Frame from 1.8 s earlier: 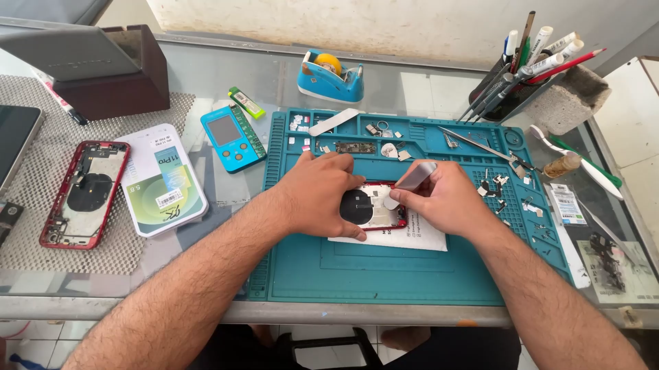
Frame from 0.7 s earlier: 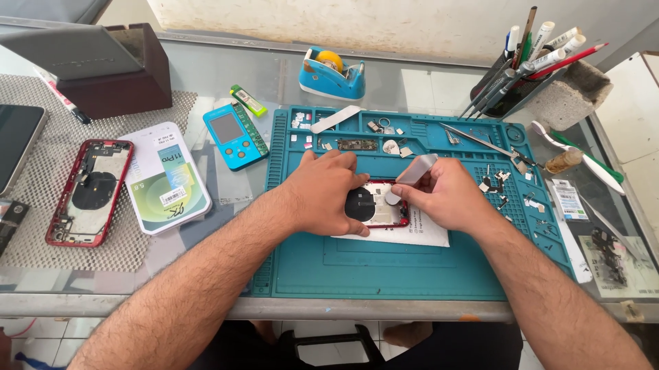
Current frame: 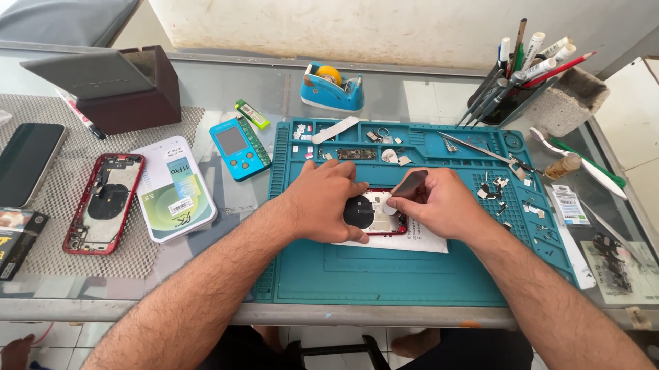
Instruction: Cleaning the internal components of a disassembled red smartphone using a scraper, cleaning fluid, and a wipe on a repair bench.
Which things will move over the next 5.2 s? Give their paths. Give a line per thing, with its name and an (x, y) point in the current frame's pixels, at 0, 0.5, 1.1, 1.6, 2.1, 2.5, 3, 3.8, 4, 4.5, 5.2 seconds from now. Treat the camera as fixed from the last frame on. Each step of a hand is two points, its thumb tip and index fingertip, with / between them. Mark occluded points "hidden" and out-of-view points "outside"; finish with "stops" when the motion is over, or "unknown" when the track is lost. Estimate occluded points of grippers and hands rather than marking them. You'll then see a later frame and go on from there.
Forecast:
flat metal scraper: (407, 187) (406, 183) (401, 184) (398, 183) (396, 188) (396, 183) (392, 187) (386, 191) (388, 190) (397, 184) (412, 193)
left hand: (366, 238)/(362, 189) (365, 239)/(364, 190) (367, 239)/(365, 190) (367, 239)/(364, 191) (368, 239)/(365, 191) (367, 241)/(365, 191) (368, 241)/(366, 191) (367, 241)/(365, 192) (367, 242)/(365, 192) (364, 237)/(363, 191) (363, 237)/(347, 197)
right hand: (393, 200)/(390, 197) (393, 200)/(390, 195) (389, 200)/(387, 196) (386, 199)/(385, 197) (385, 203)/(383, 202) (383, 199)/(382, 200) (381, 203)/(378, 201) (377, 205)/(373, 206) (378, 209)/(375, 210) (385, 197)/(382, 198) (397, 203)/(396, 198)

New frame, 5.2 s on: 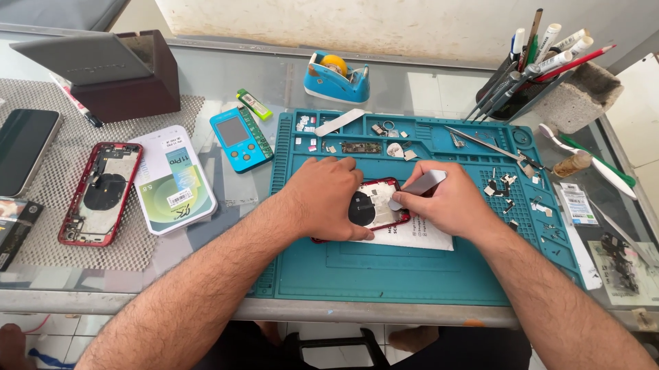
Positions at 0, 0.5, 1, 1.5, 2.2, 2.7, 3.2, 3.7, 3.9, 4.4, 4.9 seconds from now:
flat metal scraper: (418, 188) (416, 193) (415, 192) (419, 194) (417, 195) (423, 186) (420, 174) (415, 175) (401, 166) (394, 165) (393, 160)
small bottle of amber cleaning fluid: (570, 164) (570, 164) (570, 164) (570, 164) (570, 164) (570, 164) (570, 164) (570, 164) (570, 164) (594, 152) (443, 194)
left hand: (367, 232)/(351, 191) (367, 230)/(348, 197) (367, 230)/(349, 196) (366, 230)/(351, 192) (365, 230)/(350, 197) (368, 234)/(364, 184) (392, 194)/(400, 172) (390, 192)/(403, 183) (386, 186)/(388, 179) (385, 186)/(385, 177) (376, 179)/(384, 170)
right hand: (402, 198)/(401, 193) (401, 198)/(402, 199) (398, 201)/(398, 200) (401, 201)/(401, 199) (398, 207)/(399, 203) (399, 198)/(397, 194) (398, 182)/(398, 184) (438, 185)/(435, 149) (574, 139)/(590, 115) (573, 156)/(599, 146) (436, 211)/(440, 181)

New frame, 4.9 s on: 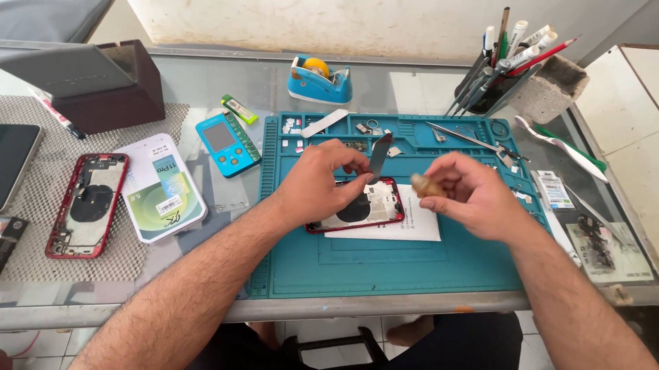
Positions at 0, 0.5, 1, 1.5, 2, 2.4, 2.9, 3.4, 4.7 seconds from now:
flat metal scraper: (379, 157) (381, 161) (382, 162) (382, 163) (382, 162) (382, 162) (382, 162) (379, 162) (387, 169)
small bottle of amber cleaning fluid: (428, 188) (418, 200) (419, 201) (417, 202) (418, 203) (419, 202) (422, 199) (590, 129) hidden
left hand: (364, 177)/(371, 168) (367, 178)/(372, 170) (367, 180)/(373, 174) (368, 180)/(373, 174) (368, 180)/(371, 173) (368, 181)/(371, 174) (367, 182)/(371, 174) (367, 182)/(370, 176) (374, 187)/(376, 178)
right hand: (423, 204)/(425, 175) (414, 192)/(406, 192) (408, 190)/(401, 193) (406, 193)/(399, 193) (406, 193)/(400, 193) (408, 193)/(402, 195) (414, 186)/(407, 193) (593, 124)/(605, 106) (498, 171)/(497, 144)

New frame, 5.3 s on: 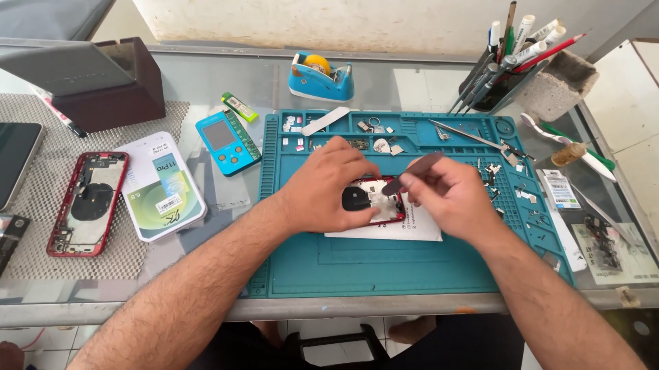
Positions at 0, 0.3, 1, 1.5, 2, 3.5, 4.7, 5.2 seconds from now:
flat metal scraper: (411, 174) (413, 171) (421, 172) (422, 180) (420, 184) (420, 189) (443, 180) (437, 192)
left hand: (378, 213)/(378, 175) (367, 235)/(358, 171) (361, 239)/(364, 184) (366, 237)/(364, 181) (363, 233)/(361, 180) (362, 231)/(362, 181) (361, 235)/(370, 174) (361, 239)/(366, 176)
right hand: (406, 177)/(403, 177) (410, 174)/(408, 179) (413, 186)/(408, 176) (409, 189)/(405, 182) (411, 195)/(404, 190) (407, 194)/(401, 194) (422, 185)/(415, 185) (416, 190)/(411, 191)

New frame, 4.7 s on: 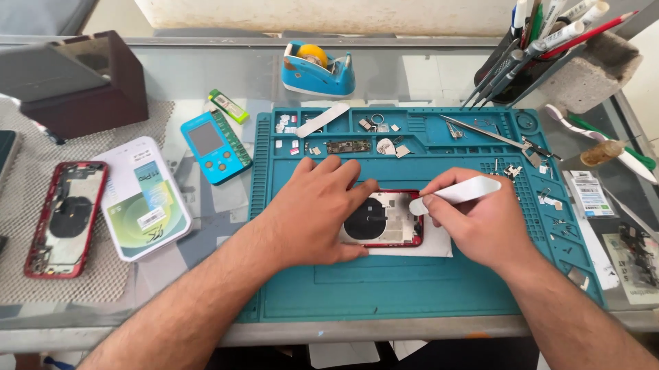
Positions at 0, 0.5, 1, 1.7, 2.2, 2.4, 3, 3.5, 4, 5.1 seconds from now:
flat metal scraper: (455, 194) (448, 207) (434, 205) (439, 211) (434, 214) (429, 214) (433, 210) (432, 209) (428, 211) (434, 216)
left hand: (361, 253)/(371, 185) (361, 256)/(367, 185) (362, 261)/(370, 192) (362, 253)/(364, 193) (360, 248)/(358, 191) stops
right hand: (431, 200)/(423, 199) (423, 203)/(418, 204) (412, 207)/(407, 205) (415, 217)/(416, 210) (413, 221)/(411, 215) (409, 221)/(407, 216) (411, 219)/(410, 212) (412, 216)/(408, 210) (405, 220)/(404, 213) (411, 224)/(409, 218)

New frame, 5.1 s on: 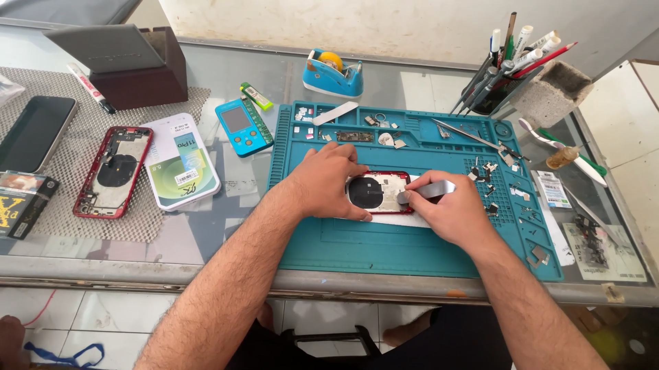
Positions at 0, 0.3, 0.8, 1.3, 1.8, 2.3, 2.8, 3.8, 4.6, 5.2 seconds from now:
flat metal scraper: (427, 191) (426, 192) (425, 191) (429, 188) (429, 185) (426, 186) (423, 186) (424, 208) (416, 220) (419, 221)
right hand: (408, 198)/(406, 194) (405, 197)/(404, 193) (404, 195)/(403, 191) (407, 194)/(407, 189) (407, 190)/(406, 184) (406, 192)/(404, 186) (405, 192)/(401, 186) (410, 205)/(399, 199) (410, 211)/(397, 208) (415, 211)/(396, 210)

